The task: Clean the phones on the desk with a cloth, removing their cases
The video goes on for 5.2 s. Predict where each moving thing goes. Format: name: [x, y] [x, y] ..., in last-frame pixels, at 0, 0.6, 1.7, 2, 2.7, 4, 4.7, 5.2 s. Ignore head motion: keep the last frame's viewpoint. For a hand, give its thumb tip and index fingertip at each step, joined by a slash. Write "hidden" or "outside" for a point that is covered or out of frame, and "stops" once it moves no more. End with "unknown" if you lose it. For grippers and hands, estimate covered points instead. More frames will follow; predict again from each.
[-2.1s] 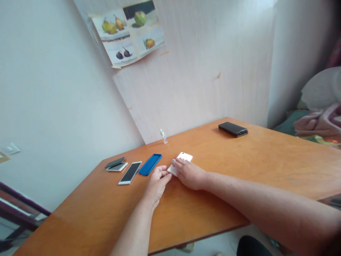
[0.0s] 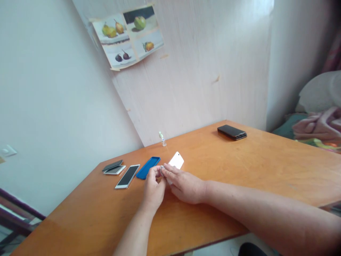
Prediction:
small gray cloth: [162, 170] hidden [171, 159] [166, 169] [171, 160] [170, 168] [175, 170] [175, 171]
left hand: [167, 175]/[164, 168] [170, 176]/[164, 170] [169, 176]/[167, 173] [169, 176]/[168, 172] [169, 177]/[168, 173] [166, 176]/[165, 173] [173, 184]/[168, 176] [175, 186]/[169, 183]
right hand: [173, 185]/[163, 168] [177, 187]/[160, 175] [183, 178]/[170, 162] [182, 184]/[167, 166] [183, 177]/[170, 161] [175, 188]/[170, 170] [173, 188]/[170, 175] [175, 187]/[172, 175]

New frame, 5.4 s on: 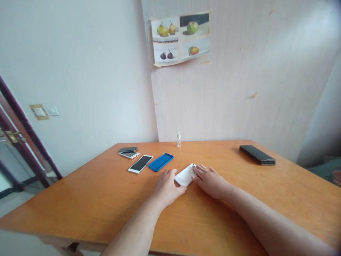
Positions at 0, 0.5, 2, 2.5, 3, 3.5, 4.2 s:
small gray cloth: [194, 169] [195, 169] [195, 172] [201, 176] [195, 182] [192, 178] [199, 170]
right hand: [193, 179]/[191, 170] [195, 176]/[192, 170] [197, 182]/[193, 173] [202, 189]/[198, 178] [200, 191]/[194, 182] [198, 189]/[192, 179] [200, 179]/[197, 171]

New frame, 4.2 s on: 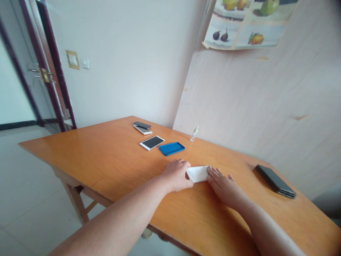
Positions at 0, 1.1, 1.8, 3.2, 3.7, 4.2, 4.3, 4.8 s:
small gray cloth: [209, 170] [205, 168] [195, 171] [209, 176] [206, 176] [201, 173] [208, 172] [192, 175]
left hand: [192, 183]/[190, 171] [192, 183]/[190, 162] [194, 183]/[190, 163] [192, 184]/[191, 172] stops
right hand: [208, 179]/[206, 169] [203, 173]/[202, 165] [197, 183]/[195, 170] [210, 176]/[206, 174] [212, 174]/[209, 174] [204, 174]/[200, 174] [210, 171]/[206, 172] [196, 178]/[191, 174]

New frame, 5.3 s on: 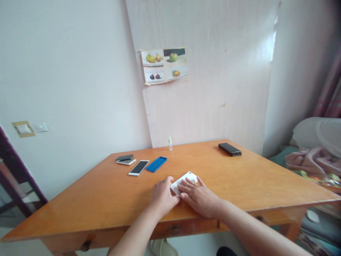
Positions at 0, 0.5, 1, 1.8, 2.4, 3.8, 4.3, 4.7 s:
white smartphone: [183, 182] [182, 189] [184, 188] [181, 191] [180, 192] [184, 189] stops
small gray cloth: [180, 186] [179, 192] [172, 196] [179, 189] hidden [185, 196] stops
left hand: [179, 195]/[174, 181] [174, 203]/[170, 188] [174, 202]/[169, 186] [176, 204]/[170, 184] [176, 205]/[167, 181] [173, 199]/[173, 195] stops
right hand: [183, 195]/[177, 188] [179, 202]/[175, 191] [176, 203]/[171, 197] [181, 189]/[178, 186] [184, 181]/[182, 181] [185, 205]/[186, 192] [180, 207]/[185, 192] [180, 209]/[186, 191]

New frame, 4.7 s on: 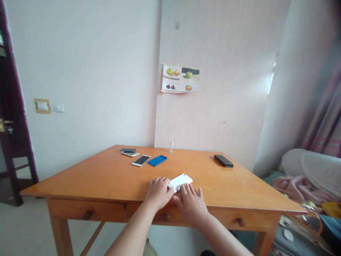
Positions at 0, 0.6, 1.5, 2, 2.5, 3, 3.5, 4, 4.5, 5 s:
small gray cloth: [180, 188] [179, 192] [178, 185] [177, 185] [171, 185] [180, 182] [187, 180] [188, 186] [191, 187] [187, 180]
left hand: [171, 188]/[170, 188] [171, 188]/[171, 187] [172, 192]/[171, 188] [173, 191]/[170, 188] [172, 190]/[168, 177] [172, 191]/[169, 179] [173, 192]/[172, 184] [173, 192]/[171, 185] [173, 183]/[171, 188] [169, 181]/[169, 183]
right hand: [175, 197]/[181, 186] [175, 202]/[178, 190] [178, 188]/[178, 182] [177, 185]/[175, 182] [174, 185]/[169, 184] [175, 184]/[173, 182] [188, 183]/[188, 179] [190, 188]/[187, 190] [189, 175]/[187, 176] [185, 171]/[185, 172]

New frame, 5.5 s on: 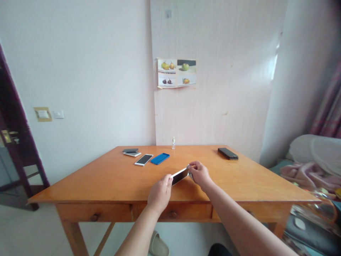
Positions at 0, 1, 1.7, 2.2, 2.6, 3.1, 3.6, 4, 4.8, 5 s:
small gray cloth: [191, 174] [185, 171] [173, 180] [182, 174] [190, 170] [185, 171] [174, 177] [179, 173] [192, 175] [191, 174]
right hand: [189, 166]/[188, 166] [183, 167]/[182, 169] [176, 173]/[175, 174] [182, 169]/[181, 170] [188, 164]/[186, 166] [183, 167]/[182, 169] [176, 172]/[175, 174] [180, 170]/[179, 173] [193, 171]/[192, 173] [192, 173]/[190, 174]

